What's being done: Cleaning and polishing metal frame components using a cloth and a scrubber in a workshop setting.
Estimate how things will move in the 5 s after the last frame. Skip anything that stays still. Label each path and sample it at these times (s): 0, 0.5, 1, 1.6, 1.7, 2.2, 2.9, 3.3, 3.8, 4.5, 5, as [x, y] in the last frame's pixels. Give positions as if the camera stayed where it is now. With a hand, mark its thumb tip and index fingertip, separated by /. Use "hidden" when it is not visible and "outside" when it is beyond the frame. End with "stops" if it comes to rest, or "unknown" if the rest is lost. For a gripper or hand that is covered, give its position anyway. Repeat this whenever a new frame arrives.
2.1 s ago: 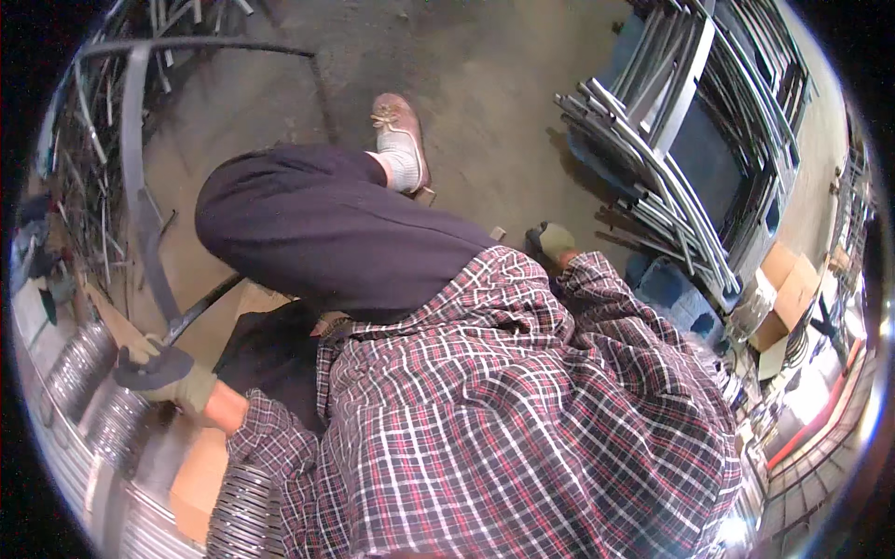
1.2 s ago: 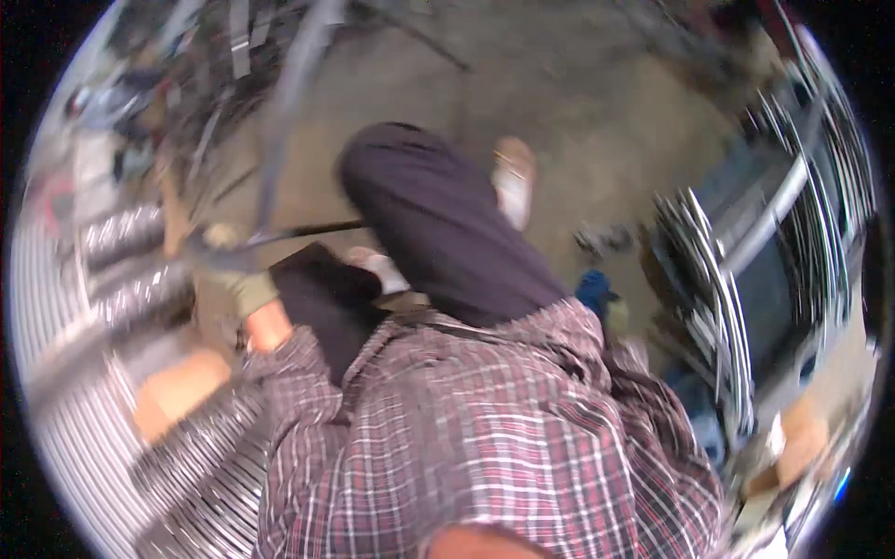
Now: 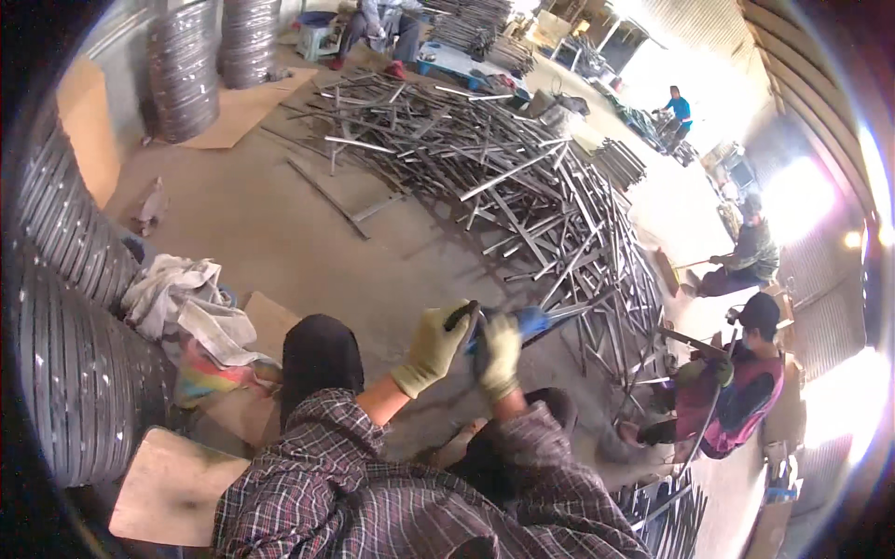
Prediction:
H-shaped metal tube frame: [548, 319] [496, 325] [507, 319] [517, 312] [516, 311] [516, 307] [518, 325] [511, 320] [526, 329] [469, 304] [464, 320]
blue cloth: [520, 327] [523, 304] [574, 311] [508, 322] [477, 334] [468, 350] [516, 331] [462, 342] [622, 338] [575, 293] [553, 291]
left hand: [440, 316]/[444, 315] [455, 313]/[459, 318] [447, 313]/[452, 319] [444, 310]/[450, 324] [440, 306]/[446, 321] [436, 296]/[445, 304] [435, 312]/[437, 317] [425, 319]/[422, 314] [434, 322]/[443, 331] [393, 279]/[385, 250] [432, 310]/[425, 299]
right hand: [460, 339]/[462, 323] [518, 310]/[524, 302] [580, 307]/[582, 301] [534, 307]/[518, 302] [502, 321]/[490, 310] [482, 346]/[457, 333] [502, 337]/[510, 323] [463, 340]/[466, 328] [612, 325]/[616, 320] [539, 293]/[551, 294] [522, 299]/[524, 285]

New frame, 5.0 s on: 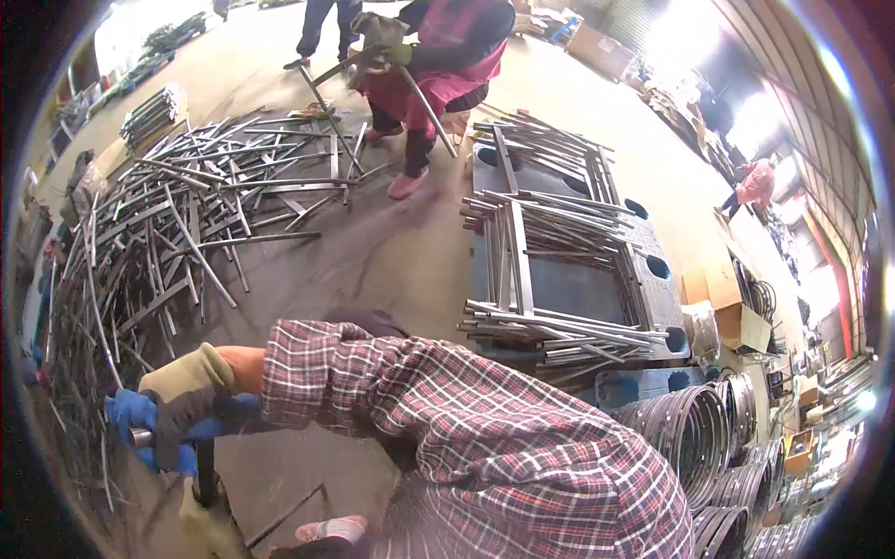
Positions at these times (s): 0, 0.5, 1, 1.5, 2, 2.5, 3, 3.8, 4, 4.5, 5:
H-shaped metal tube frame: [206, 472] [198, 483] [199, 493] [191, 484] [179, 517] [189, 523] [188, 530] [187, 546] [190, 555] [185, 541] [185, 541]
blue cloth: [147, 419] [97, 471] [100, 447] [116, 395] [144, 455] [161, 463] [195, 435] [219, 401] [255, 365] [253, 358] [277, 358]
left hand: [206, 481]/[199, 482] [207, 487]/[200, 502] [211, 495]/[201, 505] [203, 494]/[193, 506] [190, 516]/[181, 523] [202, 529]/[196, 538] [201, 535]/[193, 541] [197, 542]/[193, 547] [194, 545]/[190, 551] [196, 543]/[190, 542] [195, 539]/[188, 540]
right hand: [166, 442]/[154, 428] [103, 472]/[103, 460] [116, 471]/[98, 438] [95, 359]/[89, 369] [157, 458]/[125, 448] [174, 466]/[140, 451] [200, 442]/[177, 427] [219, 402]/[207, 392] [249, 369]/[241, 362] [244, 372]/[235, 361] [264, 358]/[258, 341]

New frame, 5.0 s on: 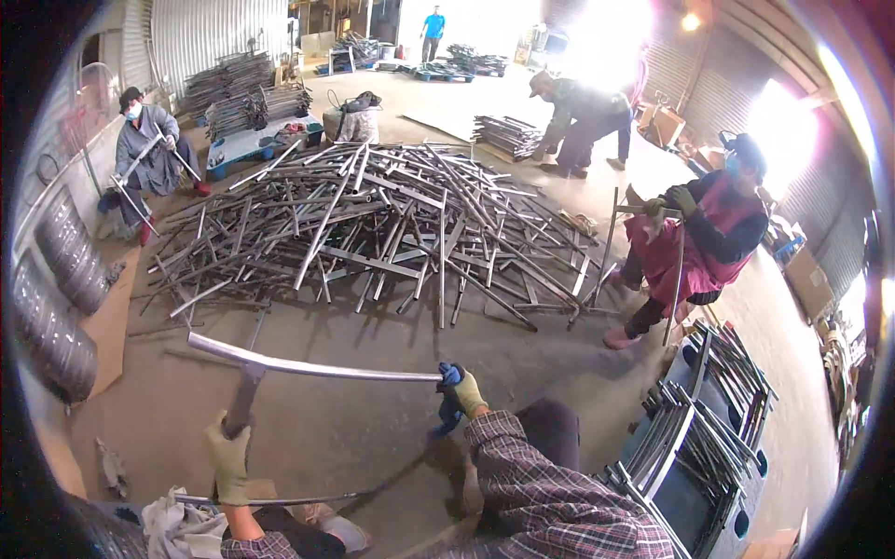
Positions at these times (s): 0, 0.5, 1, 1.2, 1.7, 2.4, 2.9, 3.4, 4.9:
H-shaped metal tube frame: [235, 419] [220, 430] [186, 430] [157, 433] [222, 453] [248, 492] [225, 547] outside outside
blue cloth: [447, 391] [442, 406] [449, 407] [379, 451] [336, 481] [379, 466] [412, 449] [428, 453] [492, 409]
left hand: [247, 429]/[238, 422] [231, 441]/[225, 433] [195, 434]/[193, 426] [167, 420]/[174, 414] [232, 456]/[231, 436] [281, 493]/[282, 490] [261, 542]/[285, 554] outside outside
right hand: [439, 383]/[444, 367] [444, 376]/[438, 368] [454, 382]/[442, 385] [390, 416]/[374, 420] [310, 455]/[310, 454] [374, 441]/[373, 441] [417, 428]/[410, 427] [424, 426]/[418, 435] [504, 374]/[489, 364]

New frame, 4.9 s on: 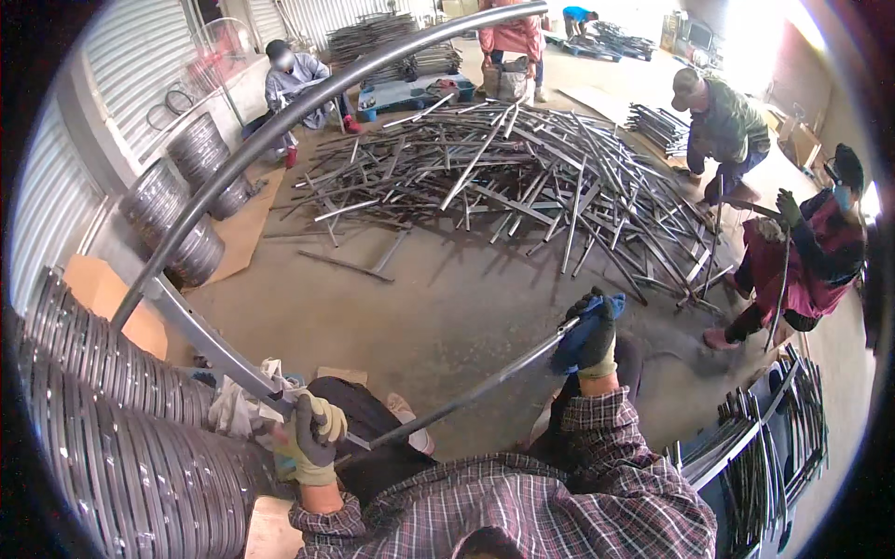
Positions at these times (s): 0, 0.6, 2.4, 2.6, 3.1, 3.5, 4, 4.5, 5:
H-shaped metal tube frame: [266, 391] [271, 387] [333, 361] [329, 359] [324, 359] [297, 360] [259, 396] [269, 380] [298, 378]
blue cloth: [585, 333] [584, 335] [468, 363] [453, 380] [455, 387] [495, 349] [618, 261] [611, 288] [608, 316]
left hand: [301, 398]/[318, 416] [306, 397]/[323, 416] [388, 376]/[399, 372] [380, 355]/[393, 365] [359, 347]/[380, 372] [339, 353]/[362, 377] [287, 394]/[310, 421] [306, 379]/[328, 404] [328, 382]/[346, 406]
right hand: [602, 302]/[592, 292] [603, 303]/[593, 292] [484, 331]/[485, 326] [483, 322]/[474, 321] [456, 349]/[459, 333] [489, 323]/[488, 320] [632, 231]/[619, 226] [644, 246]/[624, 243] [635, 266]/[621, 258]

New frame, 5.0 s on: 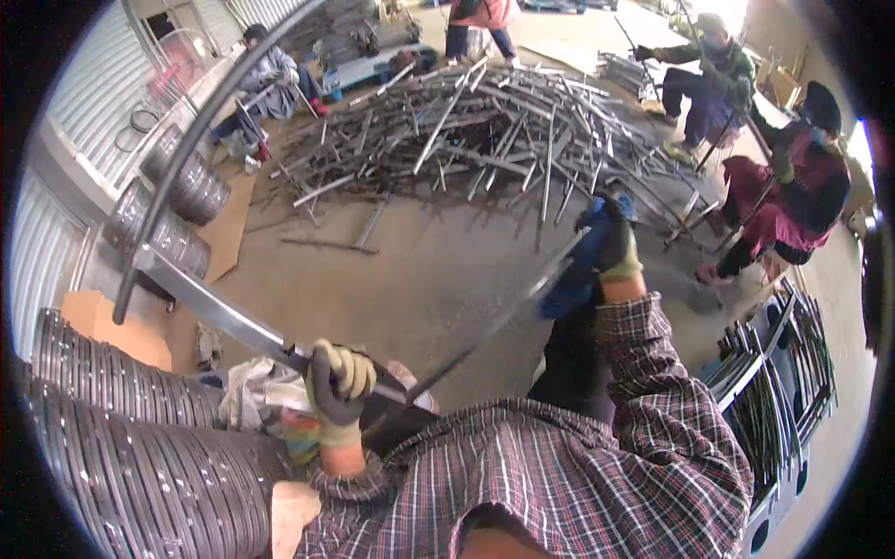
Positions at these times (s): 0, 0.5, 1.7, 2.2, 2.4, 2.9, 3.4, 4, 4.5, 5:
H-shaped metal tube frame: [284, 351] [299, 364] [295, 386] [345, 303] [396, 272] [574, 186] [753, 383] hidden [768, 494] [759, 526]
blue cloth: [587, 254] [638, 250] [603, 318] [655, 334] [688, 321] [603, 346] [782, 358] [778, 495] [719, 513] [702, 536]
left hand: [312, 349]/[333, 371] [329, 364]/[345, 383] [377, 397]/[333, 370] [348, 313]/[385, 319] [400, 288]/[439, 284] [585, 214]/[600, 207] [543, 292]/[561, 266] [609, 334]/[605, 319] [599, 346]/[596, 329] [598, 359]/[600, 343]
right hand: [608, 201]/[593, 195] [654, 215]/[648, 212] [630, 287]/[616, 290] [694, 317]/[691, 312] [681, 325]/[688, 315] [548, 334]/[554, 297] [826, 319]/[835, 310] unknown

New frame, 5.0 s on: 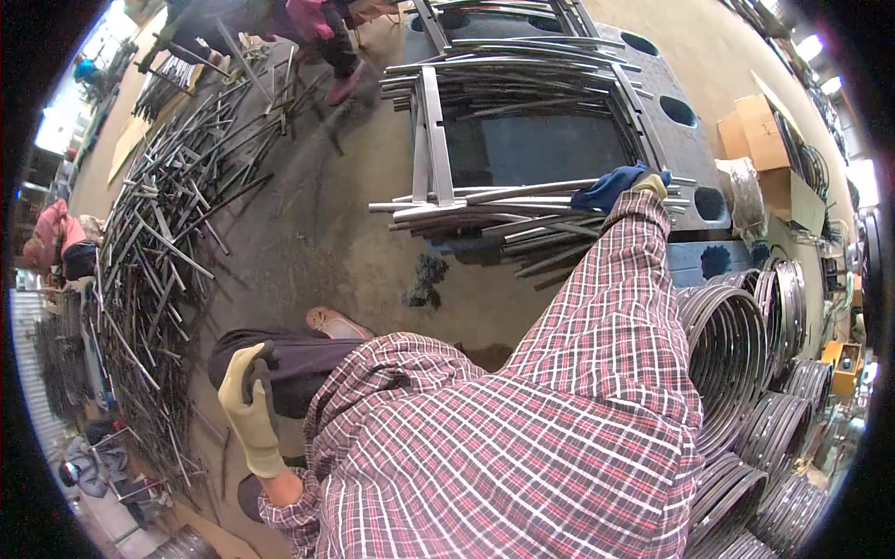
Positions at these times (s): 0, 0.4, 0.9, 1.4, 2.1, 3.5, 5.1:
H-shaped metal tube frame: [639, 123] [610, 134] [604, 119] [608, 116] [607, 128] [608, 132] hidden
blue cloth: [613, 187] [588, 202] [574, 187] [533, 174] [565, 177] [565, 183] [245, 381]
left hand: [266, 369]/[260, 349] [268, 374]/[265, 353] [270, 387]/[270, 355] [270, 392]/[270, 360] [269, 391]/[268, 358] [267, 393]/[265, 366] [257, 439]/[249, 436]
right hand: [645, 170]/[646, 184] [630, 178]/[623, 194] [596, 159]/[599, 170] [539, 176]/[540, 173] [568, 177]/[572, 172] [576, 181]/[570, 173] [228, 392]/[226, 389]

